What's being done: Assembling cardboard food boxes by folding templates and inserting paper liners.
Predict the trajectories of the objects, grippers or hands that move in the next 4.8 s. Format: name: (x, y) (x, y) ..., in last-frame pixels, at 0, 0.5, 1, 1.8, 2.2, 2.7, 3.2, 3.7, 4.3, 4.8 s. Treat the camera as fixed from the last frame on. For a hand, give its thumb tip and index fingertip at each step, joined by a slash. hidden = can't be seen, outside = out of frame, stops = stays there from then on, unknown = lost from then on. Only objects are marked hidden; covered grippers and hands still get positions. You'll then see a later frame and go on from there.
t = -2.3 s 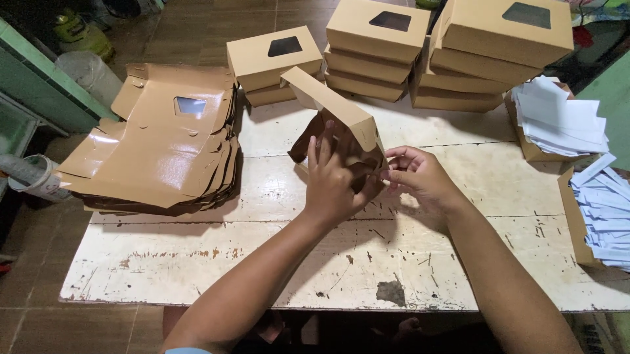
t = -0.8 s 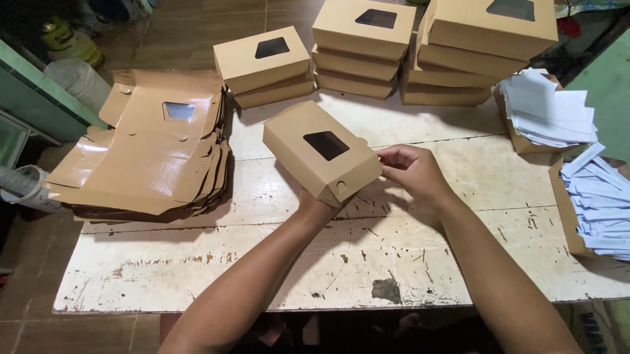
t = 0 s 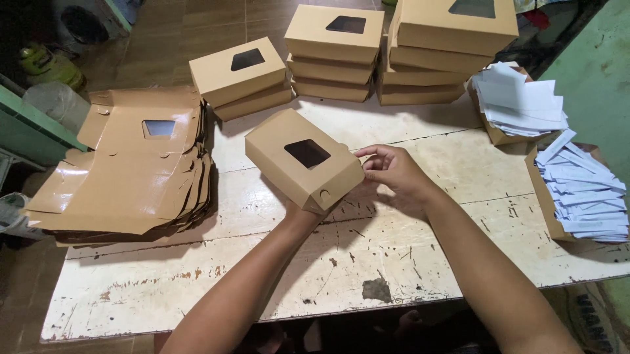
brown cardboard food box with window: (303, 161) (302, 160) (304, 161) (303, 148) (300, 172) stops
left hand: (311, 202)/(301, 199) (344, 192)/(333, 186) (350, 190)/(339, 181) (331, 174)/(331, 176) (343, 181)/(345, 179) (342, 183)/(346, 182) (342, 182)/(342, 184) (344, 181)/(343, 183) (344, 178)/(341, 182) (343, 189)/(346, 179)
right hand: (361, 181)/(355, 157) (350, 178)/(351, 154) (342, 210)/(339, 162) (361, 169)/(357, 165) (352, 175)/(357, 172) (353, 171)/(356, 170) (353, 170)/(357, 170) (352, 173)/(356, 171) (350, 179)/(350, 170) (349, 177)/(354, 148)

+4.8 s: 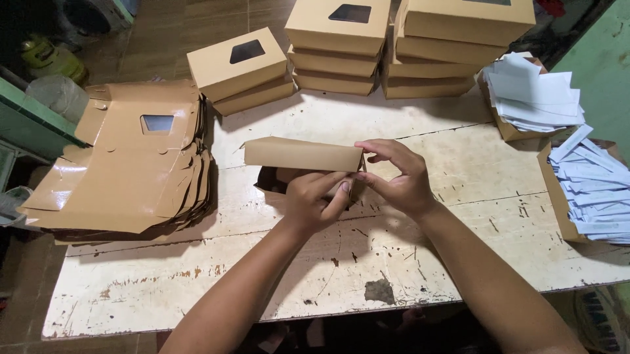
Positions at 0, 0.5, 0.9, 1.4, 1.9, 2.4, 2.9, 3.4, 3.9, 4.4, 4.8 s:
brown cardboard food box with window: (304, 169) (308, 170) (309, 170) (321, 162) (344, 158) (354, 163) (360, 160) (379, 154) (383, 154) stops
left hand: (349, 185)/(352, 175) (346, 186)/(354, 172) (354, 193)/(362, 173) (336, 182)/(349, 167) (292, 138)/(280, 126) (301, 146)/(290, 143) (313, 155)/(305, 151) (331, 171)/(326, 170) (341, 179)/(333, 171) (342, 180)/(338, 174) (341, 181)/(336, 177)
right hand: (355, 174)/(360, 143) (359, 171)/(366, 142) (359, 170)/(367, 144) (364, 161)/(379, 134) (406, 132)/(424, 133) (419, 130)/(430, 135) (423, 125)/(432, 118) (337, 206)/(348, 196) (348, 182)/(361, 182) (356, 170)/(358, 176) (351, 178)/(354, 182)

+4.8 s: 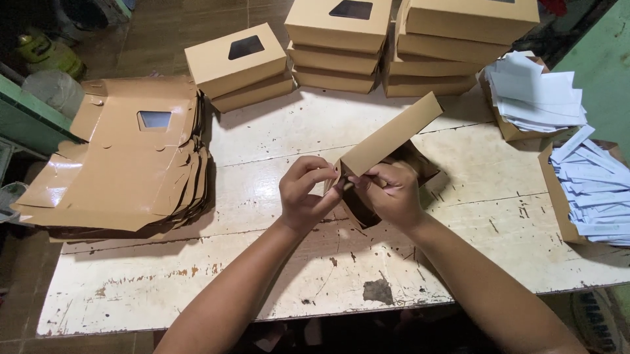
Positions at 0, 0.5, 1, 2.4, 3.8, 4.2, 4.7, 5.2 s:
brown cardboard food box with window: (388, 154) (387, 154) (387, 155) (361, 143) (360, 155) (362, 160) (362, 161) (357, 152)
white paper liner sheet: hidden hidden hidden hidden hidden hidden (539, 98) (348, 193)
left hand: (341, 180)/(336, 177) (341, 181)/(337, 177) (345, 181)/(338, 176) (330, 163)/(286, 124) (322, 163)/(287, 119) (325, 166)/(292, 118) (324, 160)/(290, 119) (317, 165)/(287, 112)
right hand: (351, 177)/(354, 182) (352, 175)/(356, 176) (351, 178)/(355, 181) (354, 165)/(354, 176) (486, 103)/(482, 105) (475, 110)/(491, 97) (515, 99)/(512, 97) (336, 219)/(333, 202)

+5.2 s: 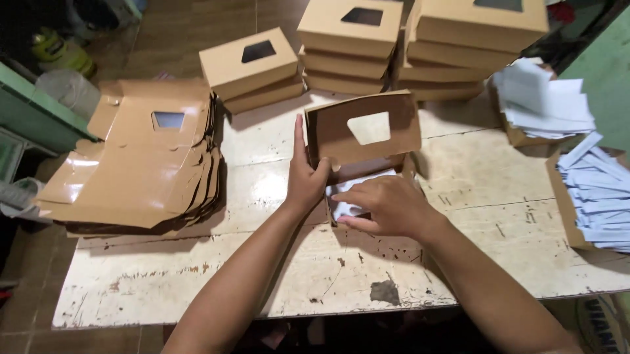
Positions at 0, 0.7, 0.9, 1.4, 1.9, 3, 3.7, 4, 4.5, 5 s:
brown cardboard food box with window: (364, 152) (365, 171) (362, 172) (356, 170) (361, 169) (351, 150) (342, 151) (348, 157) (365, 160) (365, 158)
white paper liner sheet: (354, 193) (366, 204) (366, 204) (366, 204) (366, 204) (366, 204) (341, 180) (342, 179) hidden hidden
narrow white paper strip: (580, 150) (580, 150) (581, 149) (585, 147) (393, 152) (351, 195) (339, 189) (342, 189) hidden hidden
left hand: (325, 165)/(297, 112) (327, 164)/(307, 123) (328, 164)/(310, 121) (331, 165)/(307, 123) (324, 166)/(301, 121) (309, 156)/(310, 127) (286, 142)/(303, 143) (297, 142)/(309, 135) (329, 174)/(332, 149) (330, 195)/(336, 155)
right hand: (344, 217)/(341, 201) (482, 116)/(485, 138) (573, 125)/(585, 120) (574, 152)/(576, 142) (410, 158)/(405, 155) (397, 180)/(408, 183) (378, 207)/(393, 170) (398, 198)/(402, 189) (400, 198)/(406, 181) (407, 188)/(406, 155)

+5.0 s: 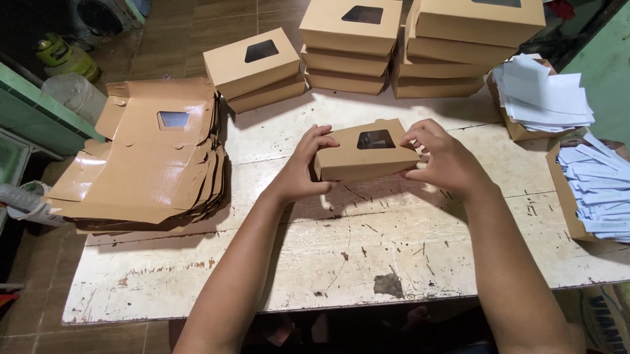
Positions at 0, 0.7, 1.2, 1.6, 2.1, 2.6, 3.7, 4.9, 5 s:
brown cardboard food box with window: (365, 151) (362, 157) (361, 157) (363, 158) (376, 150) (380, 148) (383, 155) (366, 152) (366, 151)
left hand: (332, 188)/(337, 149) (332, 194)/(342, 153) (333, 194)/(343, 153) (334, 195)/(345, 154) (344, 187)/(328, 128) (341, 168)/(342, 162) (339, 179)/(336, 176) (335, 155)/(320, 126) (333, 155)/(320, 122)
right hand: (407, 181)/(406, 148) (390, 192)/(378, 157) (389, 192)/(376, 154) (378, 196)/(370, 152) (382, 187)/(374, 144) (378, 183)/(375, 141) (374, 188)/(369, 148) (376, 155)/(390, 123) (391, 142)/(413, 109)

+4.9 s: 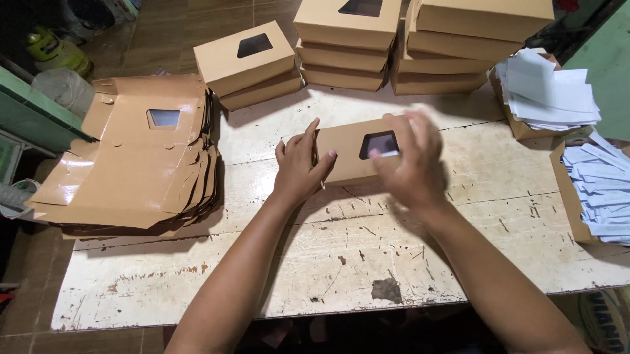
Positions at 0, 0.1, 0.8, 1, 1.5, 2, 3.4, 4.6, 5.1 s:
brown cardboard food box with window: (364, 151) (364, 150) (353, 164) (353, 163) (354, 165) (353, 173) (348, 4) outside outside
left hand: (332, 154)/(316, 123) (330, 154)/(317, 119) (323, 162)/(323, 137) (322, 160)/(321, 137) (322, 162)/(322, 138) (325, 155)/(324, 145) (296, 139)/(314, 139) (311, 145)/(320, 141) (247, 172)/(262, 151)
right hand: (375, 155)/(389, 120) (390, 141)/(414, 106) (380, 148)/(389, 116) (379, 150)/(382, 128) (379, 149)/(386, 133) (384, 140)/(388, 141) (347, 57)/outside (337, 196)/(335, 179) (343, 189)/(336, 178)

